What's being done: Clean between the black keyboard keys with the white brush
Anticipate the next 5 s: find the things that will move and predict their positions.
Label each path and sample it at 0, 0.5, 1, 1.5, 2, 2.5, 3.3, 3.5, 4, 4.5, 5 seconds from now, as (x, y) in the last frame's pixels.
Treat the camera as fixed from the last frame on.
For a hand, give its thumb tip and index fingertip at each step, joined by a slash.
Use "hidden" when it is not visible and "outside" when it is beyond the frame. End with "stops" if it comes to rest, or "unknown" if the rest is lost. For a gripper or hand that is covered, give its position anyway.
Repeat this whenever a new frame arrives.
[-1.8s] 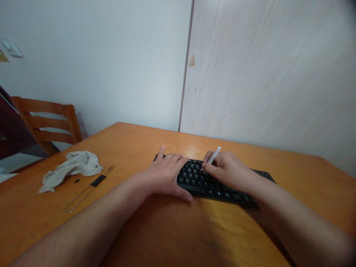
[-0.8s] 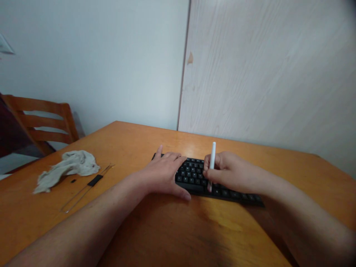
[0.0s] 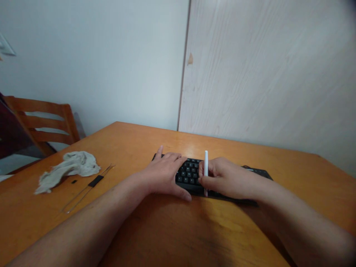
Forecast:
white cleaning brush: (206, 173) (215, 151) (218, 146) (257, 117) (307, 165) (308, 180) (306, 178) (289, 161) (235, 158) (228, 163) (243, 158)
black keyboard: (209, 180) (209, 180) (209, 180) (209, 180) (209, 178) (211, 180) (224, 208) (226, 211) stops
left hand: (191, 201)/(189, 162) (191, 201)/(190, 161) (202, 165)/(198, 169) (195, 150)/(187, 161) (170, 144)/(170, 150) (165, 142)/(168, 150) (166, 144)/(165, 152) (180, 156)/(175, 153) (197, 200)/(186, 168) stops
right hand: (204, 180)/(206, 187) (203, 155)/(204, 158) (204, 149)/(204, 159) (247, 111)/(241, 122) (293, 157)/(280, 157) (292, 172)/(283, 169) (291, 171)/(277, 172) (276, 157)/(272, 161) (230, 153)/(228, 159) (225, 158)/(225, 167) (239, 155)/(239, 164)

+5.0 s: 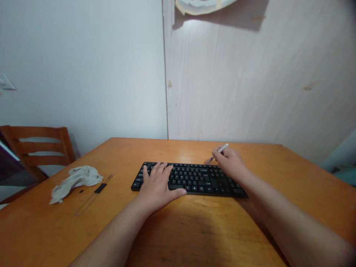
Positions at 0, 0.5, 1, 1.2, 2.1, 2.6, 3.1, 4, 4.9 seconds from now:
white cleaning brush: (216, 154) (214, 155) (213, 161) (212, 165) (209, 157) (208, 163) (209, 166) (203, 164) (208, 160)
right hand: (213, 152)/(214, 159) (212, 153)/(213, 161) (211, 160)/(214, 168) (210, 163)/(214, 172) (206, 156)/(204, 162) (204, 162)/(206, 170) (205, 166)/(209, 177) (200, 163)/(200, 170) (203, 158)/(204, 167)

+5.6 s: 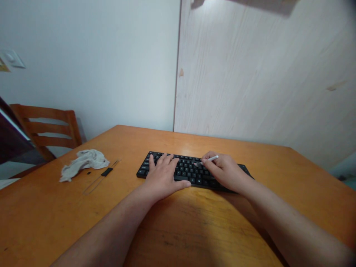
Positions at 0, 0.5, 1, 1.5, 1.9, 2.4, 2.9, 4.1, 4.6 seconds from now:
left hand: (190, 183)/(180, 161) (190, 183)/(179, 161) (194, 180)/(191, 163) (191, 168)/(192, 177) (190, 165)/(192, 168) (190, 168)/(188, 174) (195, 174)/(194, 163) (186, 172)/(183, 169) (187, 174)/(184, 170)
right hand: (204, 160)/(203, 167) (205, 164)/(206, 172) (205, 152)/(205, 162) (205, 153)/(203, 159) (207, 149)/(206, 155) (208, 149)/(205, 156) (206, 148)/(204, 158) (204, 156)/(203, 164) (205, 161)/(206, 169)

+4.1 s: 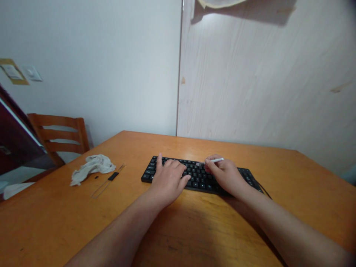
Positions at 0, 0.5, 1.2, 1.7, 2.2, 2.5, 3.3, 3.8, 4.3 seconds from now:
white cleaning brush: (210, 162) (211, 166) (211, 174) (210, 167) (217, 158) (211, 162) (212, 166) (223, 164) (207, 167)
left hand: (189, 176)/(187, 173) (190, 178)/(187, 174) (191, 180)/(188, 175) (205, 188)/(201, 181) (194, 175)/(190, 182) (187, 168)/(183, 177) (188, 172)/(184, 178) stops
right hand: (206, 160)/(206, 168) (208, 165)/(209, 173) (208, 173)/(209, 182) (205, 161)/(207, 171) (213, 151)/(214, 159) (206, 157)/(209, 163) (207, 164)/(210, 171) (220, 162)/(225, 171) (201, 165)/(203, 171)

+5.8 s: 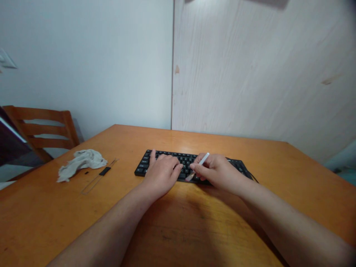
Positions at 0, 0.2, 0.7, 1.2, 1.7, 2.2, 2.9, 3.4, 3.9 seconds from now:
white cleaning brush: (197, 167) (202, 166) (216, 163) (208, 156) (215, 145) (217, 147) (218, 156) (219, 167) (235, 141)
right hand: (192, 166)/(194, 173) (196, 165)/(199, 173) (209, 160)/(216, 170) (202, 149)/(205, 160) (214, 138)/(213, 145) (216, 148)/(215, 152) (217, 158)/(217, 163) (218, 169)/(222, 176) (229, 142)/(228, 144)

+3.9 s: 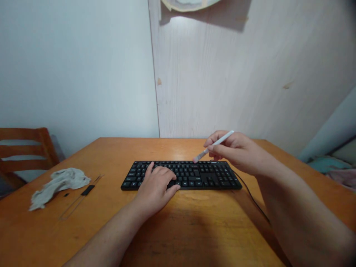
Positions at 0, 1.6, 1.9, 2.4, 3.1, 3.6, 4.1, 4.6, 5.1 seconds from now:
white cleaning brush: (213, 146) (212, 155) (214, 155) (220, 149) (218, 151) (213, 156) (212, 157) (222, 151) (217, 153)
left hand: (178, 187)/(176, 182) (175, 189)/(176, 174) stops
right hand: (207, 148)/(207, 150) (211, 154)/(209, 157) (214, 155)/(212, 158) (217, 148)/(216, 153) (216, 150)/(215, 153) (212, 156)/(211, 158) (213, 158)/(211, 158) (219, 153)/(219, 153) (216, 153)/(215, 155)

